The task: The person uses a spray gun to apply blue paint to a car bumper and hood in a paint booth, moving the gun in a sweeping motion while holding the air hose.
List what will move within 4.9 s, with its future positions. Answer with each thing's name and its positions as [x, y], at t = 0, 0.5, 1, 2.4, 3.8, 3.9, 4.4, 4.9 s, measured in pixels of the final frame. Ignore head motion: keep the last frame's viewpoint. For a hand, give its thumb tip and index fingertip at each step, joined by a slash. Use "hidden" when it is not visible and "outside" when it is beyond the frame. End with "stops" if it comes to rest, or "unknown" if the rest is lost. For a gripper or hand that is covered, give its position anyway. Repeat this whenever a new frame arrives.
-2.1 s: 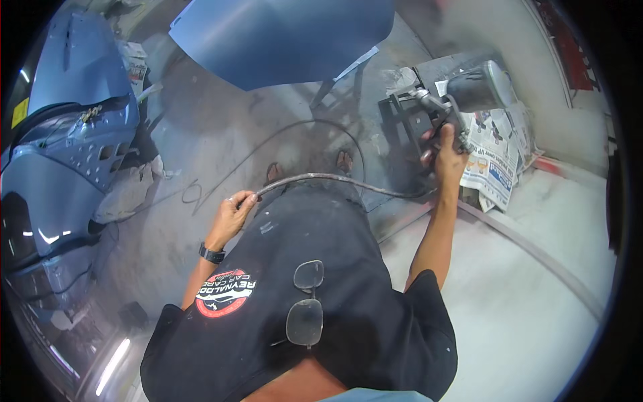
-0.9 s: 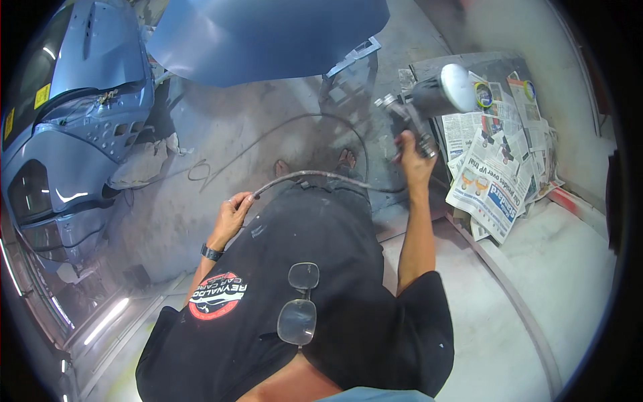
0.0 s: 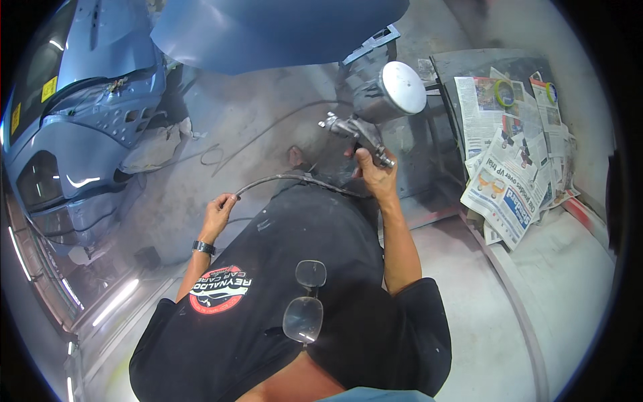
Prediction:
metal spray gun with paint cup: [368, 127] [385, 136] [372, 143] [409, 102] [389, 104] [387, 107] [376, 114] [393, 128]
long dark air hose: [299, 178] [283, 181] [284, 182] [350, 109] [344, 111] [343, 118] [336, 118] [331, 126]
left hand: [235, 196]/[238, 201] [225, 198]/[229, 201] [225, 185]/[227, 189] [290, 131]/[284, 133] [287, 128]/[285, 132] [290, 130]/[287, 133] [286, 128]/[282, 129] [295, 121]/[289, 123]
right hand: [360, 146]/[357, 143] [380, 143]/[370, 150] [357, 150]/[353, 157] [405, 114]/[398, 101] [385, 114]/[386, 100] [383, 117]/[386, 105] [374, 127]/[374, 115] [386, 136]/[387, 126]

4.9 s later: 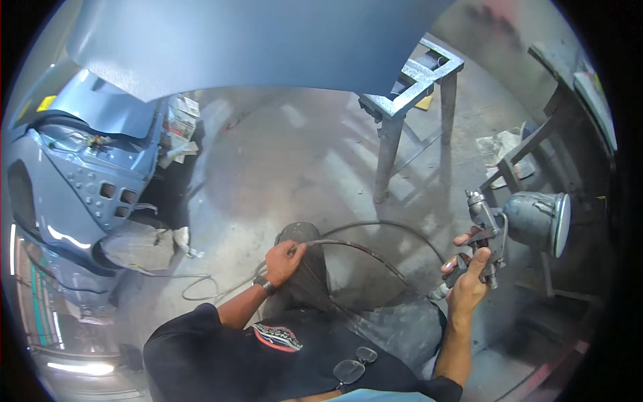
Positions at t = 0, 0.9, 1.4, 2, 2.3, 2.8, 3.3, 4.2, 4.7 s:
metal spray gun with paint cup: [494, 229] [391, 272] [313, 258] [449, 335] [523, 332] [411, 342] [466, 330] [586, 241] hidden
long dark air hose: [367, 251] [348, 227] [309, 202] [350, 277] [367, 294] [355, 265] [337, 273] [405, 284] [449, 309]
left hand: [305, 246]/[297, 250] [322, 223]/[317, 231] [306, 222]/[307, 229] [320, 262]/[318, 262] [330, 267]/[327, 268] [328, 259]/[324, 260] [321, 257]/[318, 259] [334, 276]/[335, 273] [304, 308]/[304, 313]
right hand: [488, 249]/[477, 231] [362, 270]/[379, 260] [275, 288]/[294, 250] outside/[435, 324] outside/[498, 331] [359, 387]/[400, 323] [442, 375]/[439, 319] [580, 328]/[568, 274] unknown

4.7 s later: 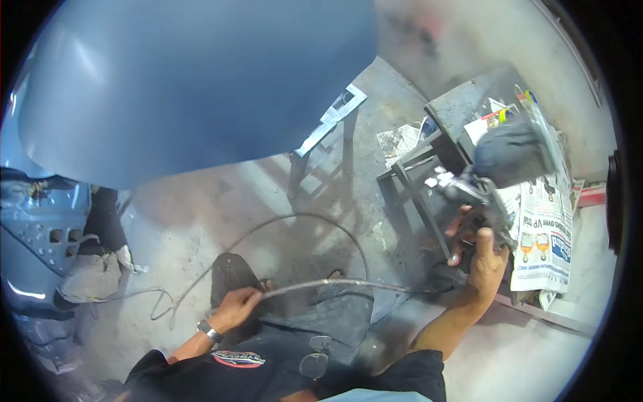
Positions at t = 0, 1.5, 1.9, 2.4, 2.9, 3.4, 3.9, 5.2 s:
metal spray gun with paint cup: [484, 193] [417, 317] [544, 229] outside [445, 334] hidden hidden hidden
long dark air hose: [347, 281] [299, 386] [290, 387] [193, 380] [207, 380] [169, 391] [157, 398] hidden
left hand: [259, 295]/[259, 298] [207, 368]/[212, 377] [198, 365]/[209, 376] [153, 359]/[165, 369] [161, 361]/[173, 372] [142, 352]/[157, 364] [140, 340]/[156, 352] [131, 358]/[162, 369]
right hand: [487, 217]/[471, 206] [399, 376]/[398, 347] [548, 249]/[510, 266] outside [436, 350]/[403, 334] unknown

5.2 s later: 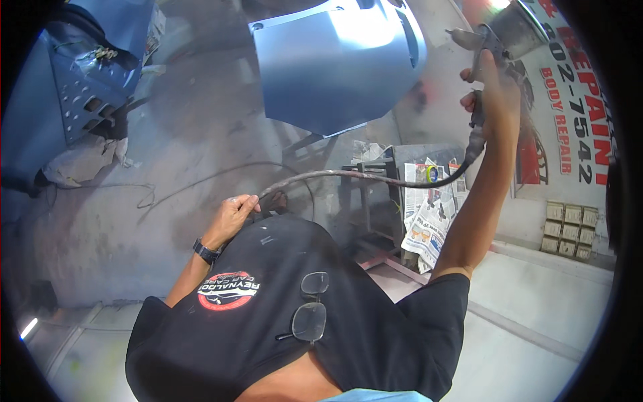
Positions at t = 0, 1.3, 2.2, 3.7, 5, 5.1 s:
metal spray gun with paint cup: [492, 48] [470, 111] [481, 23] [465, 64] outside outside
long dark air hose: [367, 176] [340, 198] [390, 142] [178, 109] outside outside
left hand: [255, 198]/[255, 212] [239, 203]/[237, 215] [252, 187]/[256, 203] [123, 102]/[124, 124] outside outside
right hand: [484, 53]/[474, 65] [468, 131]/[449, 133] [480, 18]/[468, 26] [465, 80]/[444, 78] outside outside

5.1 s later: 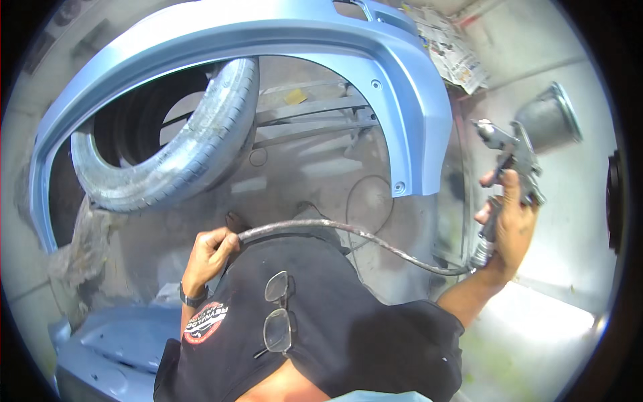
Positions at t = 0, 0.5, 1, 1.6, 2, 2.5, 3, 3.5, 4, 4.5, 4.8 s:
metal spray gun with paint cup: [522, 149] [476, 146] [464, 187] [382, 287] [368, 181] [44, 166] [454, 124] outside hidden [501, 65] hidden
long dark air hose: [357, 231] [263, 226] [240, 227] [160, 252] [134, 236] [84, 229] [137, 234] [73, 227] [65, 227] [155, 216] [82, 248]
left hand: [234, 235]/[233, 250] [173, 228]/[175, 246] [145, 229]/[140, 244] [104, 230]/[102, 241] [93, 231]/[99, 250] [70, 240]/[79, 254] [93, 243]/[101, 260] [82, 253]/[95, 266] [74, 252]/[89, 266] [96, 238]/[107, 258] [81, 247]/[91, 263]
right hand: [512, 164]/[499, 167] [454, 163]/[439, 167] [446, 201]/[429, 199] [362, 287]/[362, 271] [335, 185]/[340, 182] [39, 207]/[62, 174] [419, 107]/[423, 123] unknown

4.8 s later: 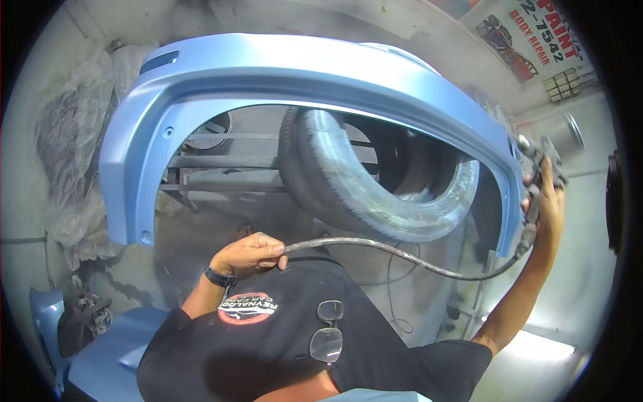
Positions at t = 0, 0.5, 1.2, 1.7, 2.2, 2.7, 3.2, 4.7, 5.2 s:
metal spray gun with paint cup: [545, 156] outside [510, 230] [222, 139] [238, 149] [222, 161] [278, 166] [531, 230] [552, 205]
long dark air hose: [397, 251] [263, 220] [294, 275] [242, 235] [245, 239] [246, 238] [252, 240] [388, 267] [421, 233]
left hand: [287, 246]/[287, 268] [198, 249]/[204, 267] [223, 246]/[221, 263] [203, 255]/[209, 271] [215, 256]/[220, 271] [218, 260]/[223, 273] [207, 256]/[210, 270] [280, 256]/[275, 274] [325, 263]/[317, 283]
right hand: [547, 156]/[535, 165] outside/[283, 38] [499, 246]/[482, 250] [197, 235]/[254, 187] [231, 215]/[263, 182] [217, 219]/[243, 188] [267, 211]/[279, 192] [529, 229]/[518, 227] [545, 190]/[535, 197]

